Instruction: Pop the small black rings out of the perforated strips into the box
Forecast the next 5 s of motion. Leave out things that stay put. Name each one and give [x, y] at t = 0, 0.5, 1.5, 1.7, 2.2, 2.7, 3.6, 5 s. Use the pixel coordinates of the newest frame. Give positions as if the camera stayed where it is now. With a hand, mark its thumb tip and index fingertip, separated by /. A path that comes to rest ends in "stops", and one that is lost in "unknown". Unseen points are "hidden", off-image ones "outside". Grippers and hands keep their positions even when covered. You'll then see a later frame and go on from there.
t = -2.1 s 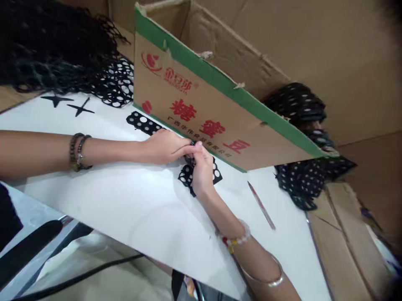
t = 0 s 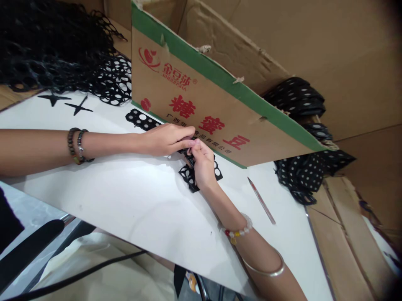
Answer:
left hand: [195, 145]/[186, 145] [189, 140]/[183, 149] [198, 132]/[182, 140] [197, 131]/[183, 139] [191, 140]/[186, 140] [188, 143]/[185, 142] [191, 144]/[184, 150] [190, 145]/[190, 135]
right hand: [196, 138]/[191, 152] [194, 140]/[187, 155] [198, 136]/[194, 141] [197, 136]/[193, 141] [187, 143]/[187, 147] [185, 145]/[182, 147] [188, 146]/[185, 150] [195, 141]/[196, 145]

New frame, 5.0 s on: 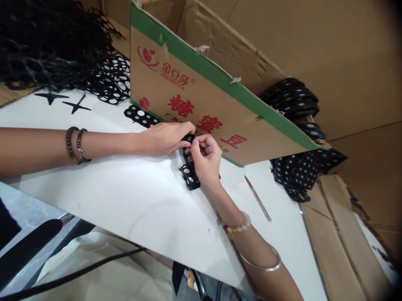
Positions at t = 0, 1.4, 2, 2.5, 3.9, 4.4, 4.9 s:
black perforated strip: [188, 164] [189, 161] [190, 165] [192, 172] [216, 171] [105, 62] hidden
black perforated strip: [143, 118] [143, 118] [143, 118] [143, 118] [143, 118] [143, 118] [188, 136]
left hand: [188, 144]/[188, 134] [180, 147]/[182, 156] [186, 143]/[174, 149] [178, 151]/[175, 159] [224, 175]/[261, 137] outside [178, 135]/[184, 126]
right hand: [194, 140]/[194, 144] [185, 149]/[186, 153] [192, 142]/[191, 145] [190, 149]/[188, 150] [228, 132]/[209, 128] [203, 142]/[199, 137] [194, 146]/[190, 141]

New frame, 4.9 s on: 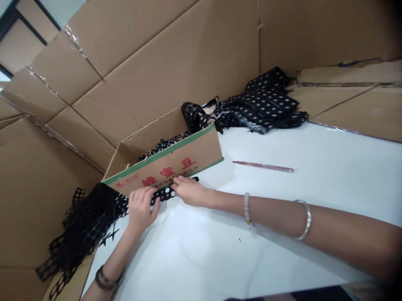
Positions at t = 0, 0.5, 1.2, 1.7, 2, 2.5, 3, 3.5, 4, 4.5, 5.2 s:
black perforated strip: [163, 194] [171, 202] [170, 208] [159, 211] [165, 212] [165, 220] [165, 220] [171, 221] [169, 222] [171, 222] [174, 217]
left hand: [158, 200]/[157, 192] [171, 205]/[169, 196] [171, 206]/[167, 216] [160, 204]/[164, 199] [167, 210]/[170, 210] [169, 210]/[172, 220] [167, 210]/[173, 223] [171, 213]/[174, 222] [167, 211]/[172, 218] [177, 231]/[180, 220] [167, 206]/[170, 215]
right hand: [178, 191]/[175, 190] [173, 199]/[176, 191] [167, 209]/[167, 189] [166, 198]/[167, 199] [165, 204]/[162, 199] [163, 202]/[173, 211] [157, 184]/[170, 184] [152, 136]/[165, 127] [165, 211]/[178, 216] [163, 218]/[179, 219] [179, 136]/[182, 155]

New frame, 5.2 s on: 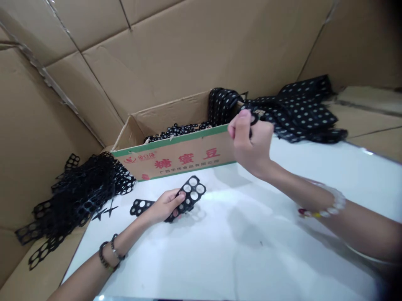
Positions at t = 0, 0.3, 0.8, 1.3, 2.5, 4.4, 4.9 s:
black perforated strip: [178, 203] [178, 203] [172, 209] [172, 206] [177, 208] [174, 208] [168, 217]
left hand: [186, 192]/[184, 202] [187, 193]/[185, 202] [186, 192]/[189, 197] [190, 201]/[193, 200] [188, 196]/[188, 202] [186, 193]/[189, 203] [184, 191]/[181, 209]
right hand: [244, 113]/[227, 139] [187, 121]/[196, 116] [182, 193]/[193, 195] [185, 190]/[191, 201] [195, 111]/[201, 105] unknown

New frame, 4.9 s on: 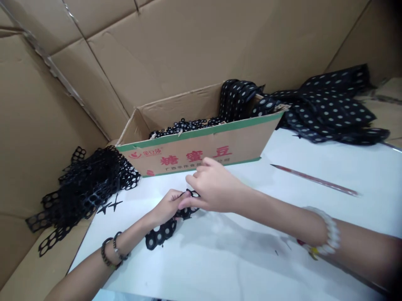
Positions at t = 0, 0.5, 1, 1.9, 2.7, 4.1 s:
black perforated strip: [173, 219] [177, 211] [188, 214] [185, 208] [183, 203] [191, 202]
left hand: [190, 192]/[187, 210] [189, 200]/[189, 201] [195, 208]/[200, 207] [190, 200]/[197, 181] [186, 195]/[192, 178] [195, 199]/[197, 203]
right hand: [180, 202]/[197, 186] [217, 127]/[226, 145] [231, 111]/[235, 116] [185, 190]/[196, 185] [193, 174]/[199, 183] [245, 104]/[234, 103]

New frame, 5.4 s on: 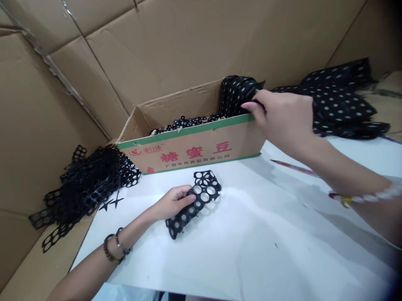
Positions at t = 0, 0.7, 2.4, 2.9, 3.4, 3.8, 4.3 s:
black perforated strip: [195, 201] [193, 192] [189, 183] [186, 186] [200, 205] [202, 210] [204, 218]
left hand: [196, 194]/[195, 201] [196, 200]/[199, 184] [188, 186]/[192, 184] [185, 195]/[190, 199] [192, 203]/[203, 195] [191, 207]/[203, 200] [187, 218]/[198, 205]
right hand: [250, 99]/[258, 106] [220, 114]/[228, 98] [194, 167]/[194, 174] [199, 154]/[198, 162] [274, 88]/[252, 103] [226, 82]/[225, 97] [213, 93]/[217, 97]

